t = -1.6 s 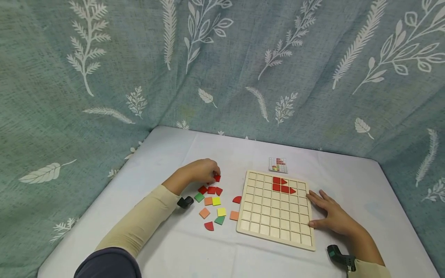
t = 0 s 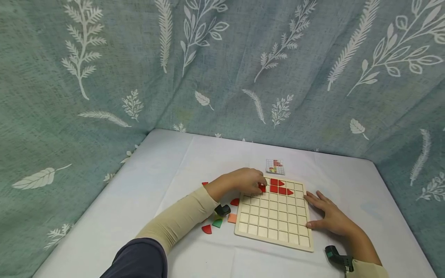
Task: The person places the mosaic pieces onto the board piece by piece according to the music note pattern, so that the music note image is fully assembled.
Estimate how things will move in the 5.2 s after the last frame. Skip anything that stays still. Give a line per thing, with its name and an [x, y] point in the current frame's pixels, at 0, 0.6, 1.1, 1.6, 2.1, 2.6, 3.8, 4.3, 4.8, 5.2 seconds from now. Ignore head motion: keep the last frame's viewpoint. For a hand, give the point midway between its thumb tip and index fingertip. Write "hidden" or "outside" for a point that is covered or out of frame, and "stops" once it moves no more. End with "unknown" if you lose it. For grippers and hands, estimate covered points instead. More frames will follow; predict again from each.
red square tile: [262, 188] [272, 196] stops
left hand: [255, 190] [264, 197] [266, 199] [268, 199] [267, 199] [263, 196] [268, 189] [269, 183] [267, 183] [257, 179]

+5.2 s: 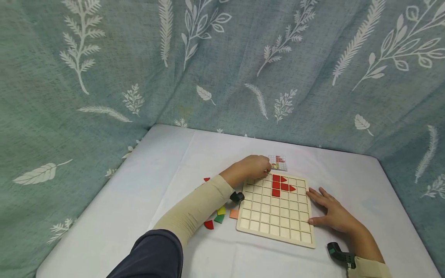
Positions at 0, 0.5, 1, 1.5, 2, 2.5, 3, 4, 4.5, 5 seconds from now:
red square tile: hidden [211, 189] [211, 189] [211, 189] [211, 189] [211, 189] [211, 187] [261, 186] [284, 193] [286, 195]
left hand: [259, 175] [237, 173] [221, 176] [210, 185] [203, 190] [203, 189] [203, 190] [255, 187] [277, 195] [281, 195]

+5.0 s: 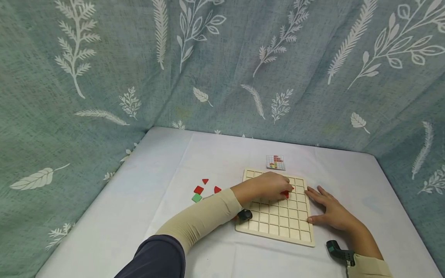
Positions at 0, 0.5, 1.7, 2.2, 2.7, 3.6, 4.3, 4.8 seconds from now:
left hand: [280, 195] [276, 196] [266, 194] [265, 194] [256, 190] [278, 198] [274, 199] [254, 186]

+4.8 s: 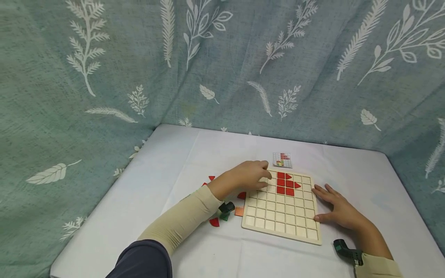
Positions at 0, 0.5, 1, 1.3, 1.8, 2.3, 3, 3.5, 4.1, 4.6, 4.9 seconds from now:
red square tile: [204, 185] [204, 185] [204, 185] [204, 185] [206, 181] [208, 178] [210, 180] [237, 175] [275, 182] [292, 187] [299, 189]
left hand: [260, 183] [223, 178] [205, 179] [205, 179] [205, 179] [202, 179] [203, 180] [231, 177] [265, 184] [284, 189] [290, 191]

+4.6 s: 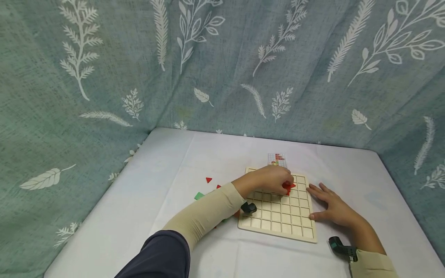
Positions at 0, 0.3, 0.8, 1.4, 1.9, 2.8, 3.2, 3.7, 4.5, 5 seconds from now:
red square tile: [287, 188] [294, 189] [296, 192] stops
left hand: [279, 190] [285, 192] [287, 193] [286, 195] [284, 194] [286, 193] [288, 196] [285, 193] [221, 183] [204, 180]

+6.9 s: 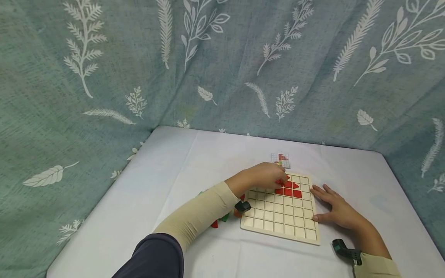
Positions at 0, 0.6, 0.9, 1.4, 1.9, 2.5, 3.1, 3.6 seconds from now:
red triangle tile: [282, 183] [298, 190] [303, 191] [306, 194] stops
left hand: [273, 187] [290, 195] [295, 196] [297, 198] [296, 197] [293, 196] [292, 195] [288, 194]

